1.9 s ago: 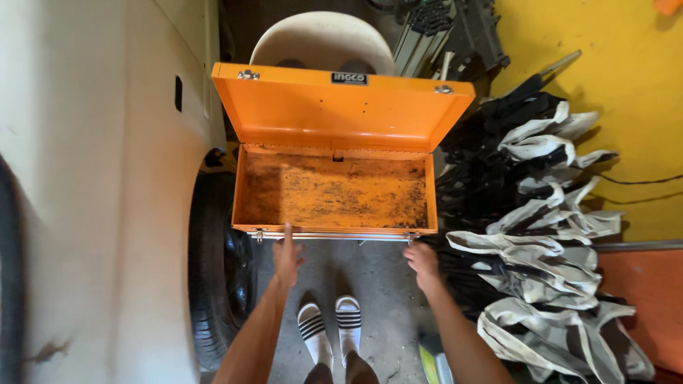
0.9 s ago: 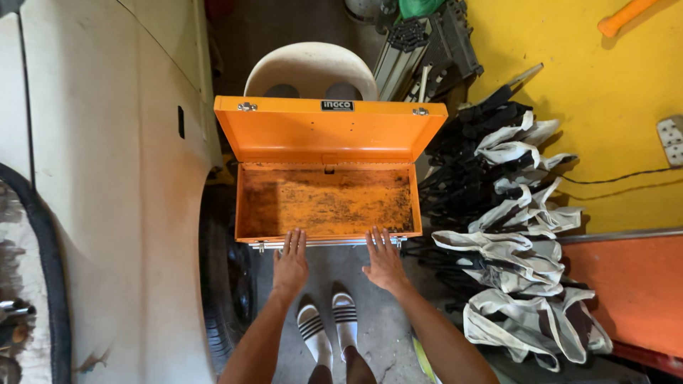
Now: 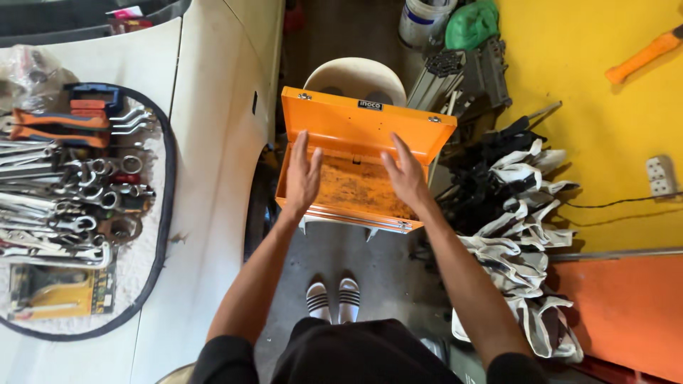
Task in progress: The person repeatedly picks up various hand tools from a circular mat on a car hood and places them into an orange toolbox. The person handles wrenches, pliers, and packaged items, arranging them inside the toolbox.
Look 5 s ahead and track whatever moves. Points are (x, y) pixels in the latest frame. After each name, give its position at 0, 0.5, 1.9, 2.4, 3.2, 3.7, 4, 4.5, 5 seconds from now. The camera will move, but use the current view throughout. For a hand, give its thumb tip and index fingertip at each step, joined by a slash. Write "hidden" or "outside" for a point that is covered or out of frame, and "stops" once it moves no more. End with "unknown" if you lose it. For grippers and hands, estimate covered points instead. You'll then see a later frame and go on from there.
clear plastic bag of metal parts: (37, 77) (37, 77) (37, 77) (37, 77) (37, 77) (73, 94) (68, 90) (47, 43) (28, 76)
clear plastic bag with green items: hidden outside outside outside outside (13, 99) (21, 99) (9, 97) outside
left hand: (320, 152)/(304, 132) (375, 145)/(365, 118) (144, 180)/(137, 160) (129, 175)/(122, 155) (28, 146)/(41, 137) (51, 114)/(7, 96) (62, 111)/(10, 96) (47, 116)/(14, 111) (39, 117)/(11, 107)
right hand: (385, 157)/(395, 136) (378, 115)/(366, 101) (136, 178)/(128, 169) (116, 143)/(121, 131) (46, 150)/(48, 144) (72, 101)/(84, 64) (79, 104)/(76, 63) (67, 53)/(90, 34) (64, 97)/(53, 67)

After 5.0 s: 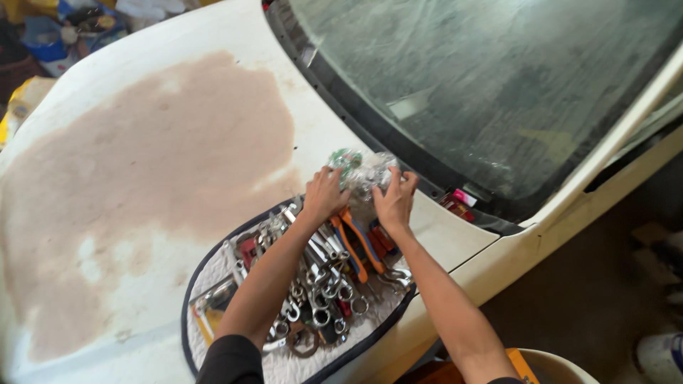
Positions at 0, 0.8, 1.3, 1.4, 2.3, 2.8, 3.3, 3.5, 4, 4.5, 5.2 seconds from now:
orange and blue pliers: (353, 239) (353, 239) (353, 239) (353, 239) (360, 247) (360, 248) (337, 258) (334, 267) (344, 292) outside outside
clear plastic bag of metal parts: (378, 176) (363, 231) stops
clear plastic bag with green items: (345, 165) (323, 217) stops
left hand: (347, 192)/(340, 170) (341, 253)/(343, 231) (321, 269)/(318, 241) (320, 275)/(312, 244) (332, 267)/(334, 244) (342, 272)/(342, 249) (347, 249)/(356, 240) (346, 259)/(351, 262) (359, 293)/(364, 293) outside outside
right hand: (375, 190)/(393, 169) (367, 281)/(377, 238) (349, 274)/(351, 249) (339, 282)/(346, 249) (371, 282)/(388, 240) (374, 281)/(390, 243) (341, 312)/(367, 269) (330, 328)/(358, 288) (346, 335)/(368, 303) outside outside

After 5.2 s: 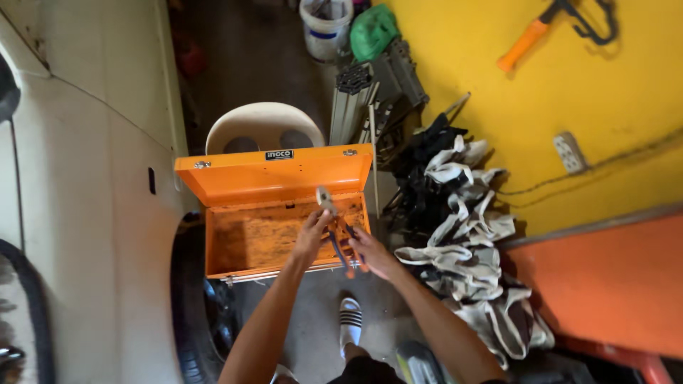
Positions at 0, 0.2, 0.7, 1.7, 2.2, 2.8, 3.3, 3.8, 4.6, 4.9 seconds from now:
orange and blue pliers: (336, 229) (333, 234) (321, 219) (334, 211) (329, 207) (321, 212) stops
left hand: (327, 214)/(331, 214) (325, 222)/(327, 224) (308, 218)/(310, 219) (319, 210)/(320, 213) (317, 214)/(317, 211) (324, 200)/(307, 178) (273, 212)/(242, 186) (29, 347)/outside outside outside
right hand: (349, 240)/(342, 233) (353, 235)/(348, 229) (357, 224)/(354, 224) (355, 217)/(358, 213) (353, 217)/(352, 211) (348, 196)/(351, 172) (318, 203)/(323, 166) (129, 263)/(115, 224) outside outside

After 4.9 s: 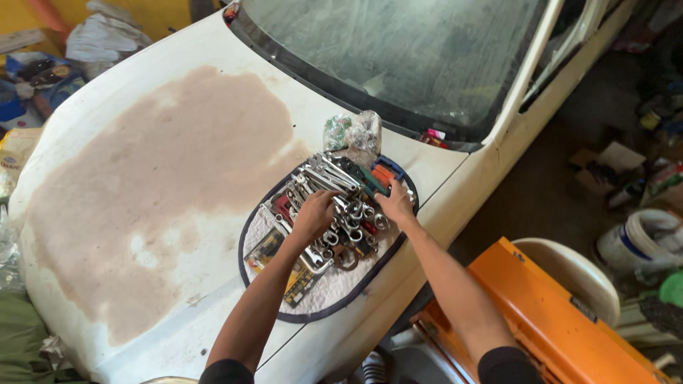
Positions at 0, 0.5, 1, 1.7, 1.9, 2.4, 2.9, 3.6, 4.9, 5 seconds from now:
green-handled wire strippers: (368, 178) (365, 172) (364, 169) (416, 182) (444, 203) (554, 290) (613, 383) outside (540, 379) (541, 378)
left hand: (332, 203)/(335, 195) (352, 189)/(347, 174) (352, 183)/(346, 171) (407, 186)/(416, 180) (443, 215)/(447, 205) (528, 312)/(533, 279) outside/(582, 366) (523, 365)/(520, 363) (504, 352)/(496, 348) (506, 352)/(498, 348)
right hand: (376, 195)/(391, 178) (369, 201)/(379, 176) (378, 181)/(380, 180) (418, 216)/(438, 194) (443, 237)/(435, 229) (496, 325)/(495, 315) outside outside outside outside

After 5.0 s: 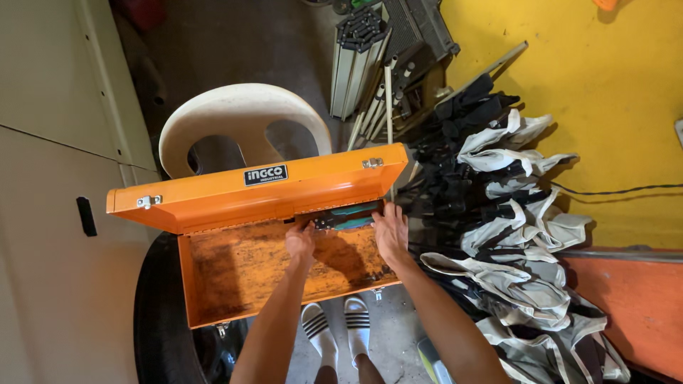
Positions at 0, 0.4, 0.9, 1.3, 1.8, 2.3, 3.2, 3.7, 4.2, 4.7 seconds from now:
green-handled wire strippers: (345, 217) (341, 217) (323, 233) (323, 233) (323, 233) (323, 233) hidden hidden hidden hidden
left hand: (312, 222)/(307, 223) (308, 230)/(305, 223) (299, 265)/(281, 238) (127, 344)/(45, 324) outside outside outside outside outside outside
right hand: (373, 224)/(375, 216) (377, 225)/(377, 213) (341, 255)/(350, 222) (268, 305)/(263, 252) outside outside outside outside outside outside

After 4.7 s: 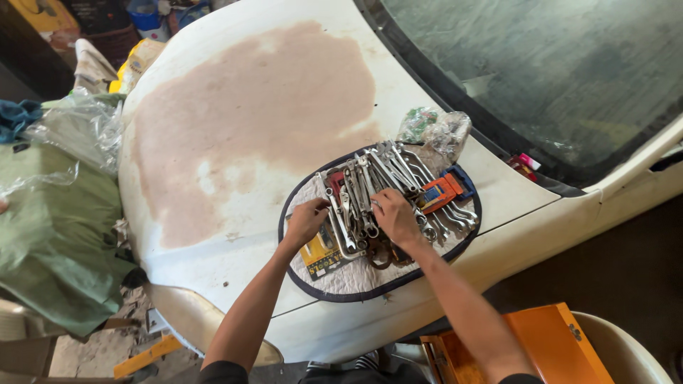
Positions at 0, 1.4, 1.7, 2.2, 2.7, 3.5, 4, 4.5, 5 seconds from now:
yellow packaged tool set: (319, 251) (321, 234) (324, 236) (325, 234) (327, 235) (320, 231) (419, 247) outside outside
left hand: (325, 209)/(328, 202) (298, 214)/(298, 209) (307, 219)/(307, 216) (306, 219)/(308, 216) (304, 217)/(306, 215) (292, 214)/(297, 211) (375, 228)/(382, 223) outside outside
right hand: (372, 204)/(372, 196) (339, 244)/(330, 231) (345, 237)/(342, 224) (344, 233)/(345, 222) (346, 230)/(347, 221) (352, 232)/(351, 218) (443, 276)/(442, 260) outside outside

